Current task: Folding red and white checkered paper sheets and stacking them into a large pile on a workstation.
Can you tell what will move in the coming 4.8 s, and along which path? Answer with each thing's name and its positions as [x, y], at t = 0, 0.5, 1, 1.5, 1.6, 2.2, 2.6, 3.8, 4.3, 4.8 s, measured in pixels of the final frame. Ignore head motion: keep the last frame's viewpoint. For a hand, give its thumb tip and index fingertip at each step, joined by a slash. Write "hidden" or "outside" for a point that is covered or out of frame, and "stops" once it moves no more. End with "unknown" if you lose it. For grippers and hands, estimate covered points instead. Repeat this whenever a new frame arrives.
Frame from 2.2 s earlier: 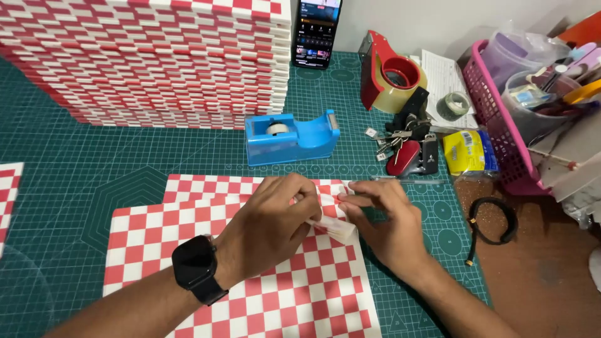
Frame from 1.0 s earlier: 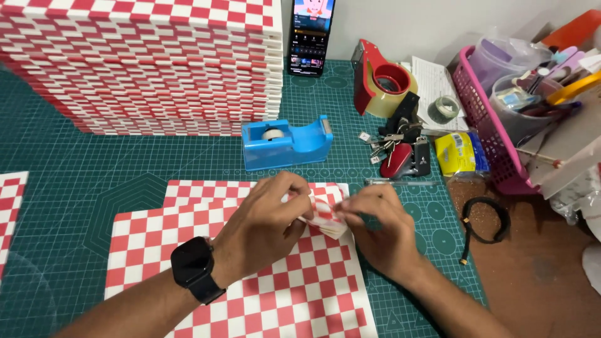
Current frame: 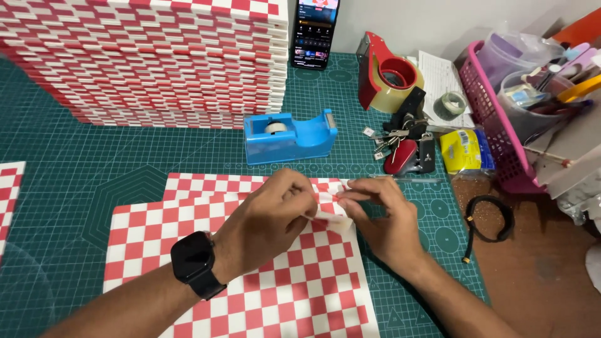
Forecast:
left hand: [300, 203]/[304, 218] [308, 201]/[301, 217] [313, 205]/[309, 219] [304, 207]/[308, 218] [303, 207]/[309, 217] [300, 205]/[306, 216] [308, 204]/[312, 217] [308, 198]/[317, 206] [308, 202]/[314, 215] [305, 200]/[318, 208]
right hand: [341, 208]/[351, 187] [344, 205]/[356, 182] [339, 206]/[345, 190] [342, 208]/[351, 184] [343, 208]/[353, 183] [349, 212]/[359, 200] [343, 206]/[354, 184] [346, 206]/[350, 186] [340, 205]/[346, 195] [350, 205]/[355, 187]

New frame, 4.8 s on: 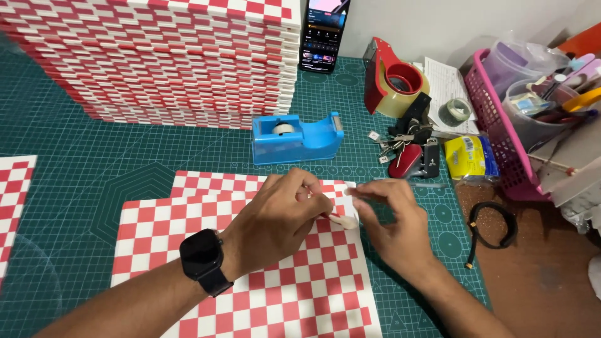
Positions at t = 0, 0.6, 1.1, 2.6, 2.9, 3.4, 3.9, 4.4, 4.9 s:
left hand: [312, 201]/[324, 209] [316, 205]/[321, 219] [315, 201]/[324, 212] [319, 206]/[318, 211] [316, 209]/[323, 216] [309, 208]/[314, 219] [317, 204]/[317, 208] [306, 207]/[314, 216] [300, 204]/[327, 201]
right hand: [355, 207]/[360, 190] [345, 211]/[352, 195] [361, 206]/[363, 194] [350, 210]/[351, 193] [353, 208]/[351, 190] [359, 219]/[352, 220] [350, 213]/[352, 193] [349, 218]/[362, 200] [351, 210]/[355, 190]

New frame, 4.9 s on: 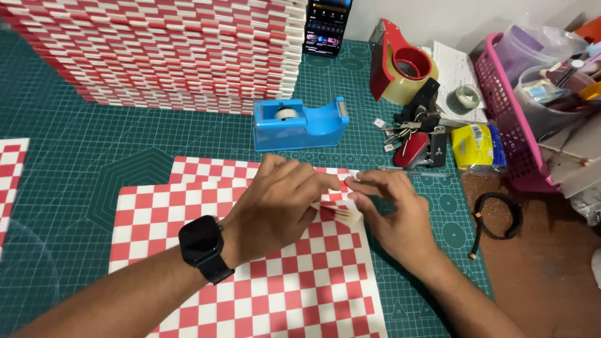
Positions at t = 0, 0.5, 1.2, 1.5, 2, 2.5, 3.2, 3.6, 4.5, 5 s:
left hand: [303, 192]/[332, 189] [314, 189]/[322, 202] [318, 195]/[323, 204] [323, 192]/[325, 207] [322, 189]/[323, 199] [319, 191]/[315, 202] [317, 194]/[320, 205] [320, 191]/[326, 203] [315, 195]/[327, 205] [322, 193]/[331, 198]
right hand: [356, 199]/[360, 179] [355, 215]/[367, 202] [352, 211]/[365, 198] [350, 200]/[365, 175] [368, 200]/[371, 190] [350, 202]/[362, 185] [350, 201]/[359, 182] [360, 197]/[366, 178] [348, 216]/[361, 201] [350, 202]/[360, 183]

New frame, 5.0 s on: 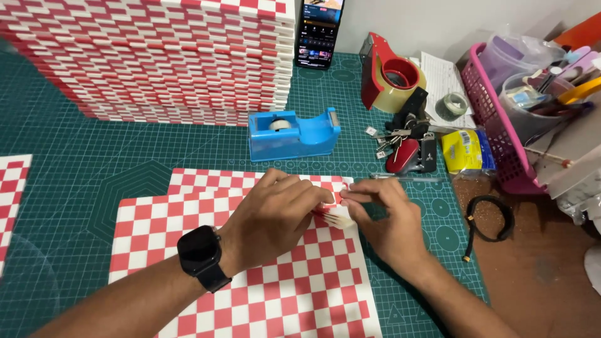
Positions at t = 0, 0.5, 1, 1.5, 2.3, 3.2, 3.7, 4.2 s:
left hand: [315, 200]/[324, 205] [309, 202]/[318, 211] [313, 199]/[319, 214] [303, 201]/[316, 212] [310, 205]/[308, 218] [314, 197]/[310, 208] stops
right hand: [344, 209]/[353, 189] [343, 219]/[354, 204] [346, 211]/[354, 187] [346, 213]/[361, 191] [342, 203]/[346, 193] [349, 213]/[358, 194] [350, 215]/[365, 193] [350, 213]/[365, 191]

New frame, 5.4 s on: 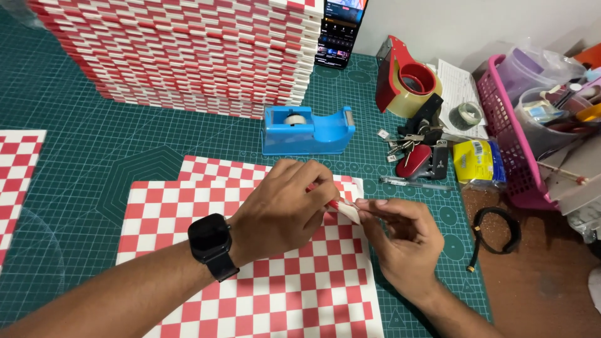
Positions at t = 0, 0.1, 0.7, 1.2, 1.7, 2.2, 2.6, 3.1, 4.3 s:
batch of red and white checkered paper sheets: [250, 266] [251, 266] [250, 265] [250, 265] [255, 271] [276, 310] outside [316, 336] [270, 258]
batch of darker red and white checkered paper sheets: [14, 186] [14, 186] [14, 186] [14, 186] [14, 186] [14, 186] [14, 186] [14, 186] outside
left hand: [316, 191]/[327, 199] [318, 190]/[327, 200] [314, 194]/[333, 194] [318, 207]/[337, 198] [322, 217]/[322, 220] [343, 267]/[330, 251] outside/[273, 275] [332, 234]/[340, 227] outside
right hand: [364, 221]/[379, 207] [363, 222]/[380, 207] [363, 228]/[377, 214] [360, 238]/[380, 227] [368, 250]/[368, 203] [418, 300]/[349, 232] [424, 288]/[349, 240] [453, 310]/[358, 240] [328, 261]/[308, 237]

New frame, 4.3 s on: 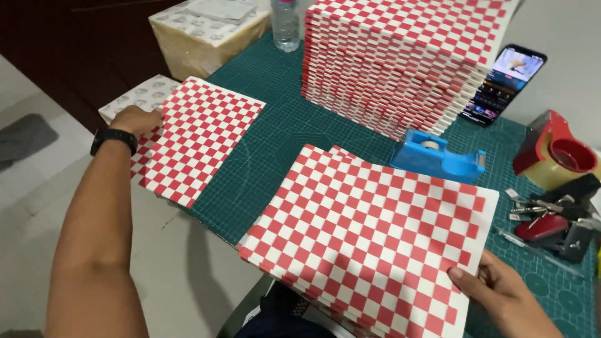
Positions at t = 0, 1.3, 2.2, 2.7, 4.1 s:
batch of red and white checkered paper sheets: [368, 235] [457, 232] [466, 250] [484, 224] [382, 208]
batch of darker red and white checkered paper sheets: [193, 139] hidden [377, 233] [386, 230] [371, 204]
right hand: [417, 256]/[404, 235] [454, 270]/[436, 233] [471, 279]/[436, 244] [469, 260]/[441, 244] [505, 290]/[498, 268]

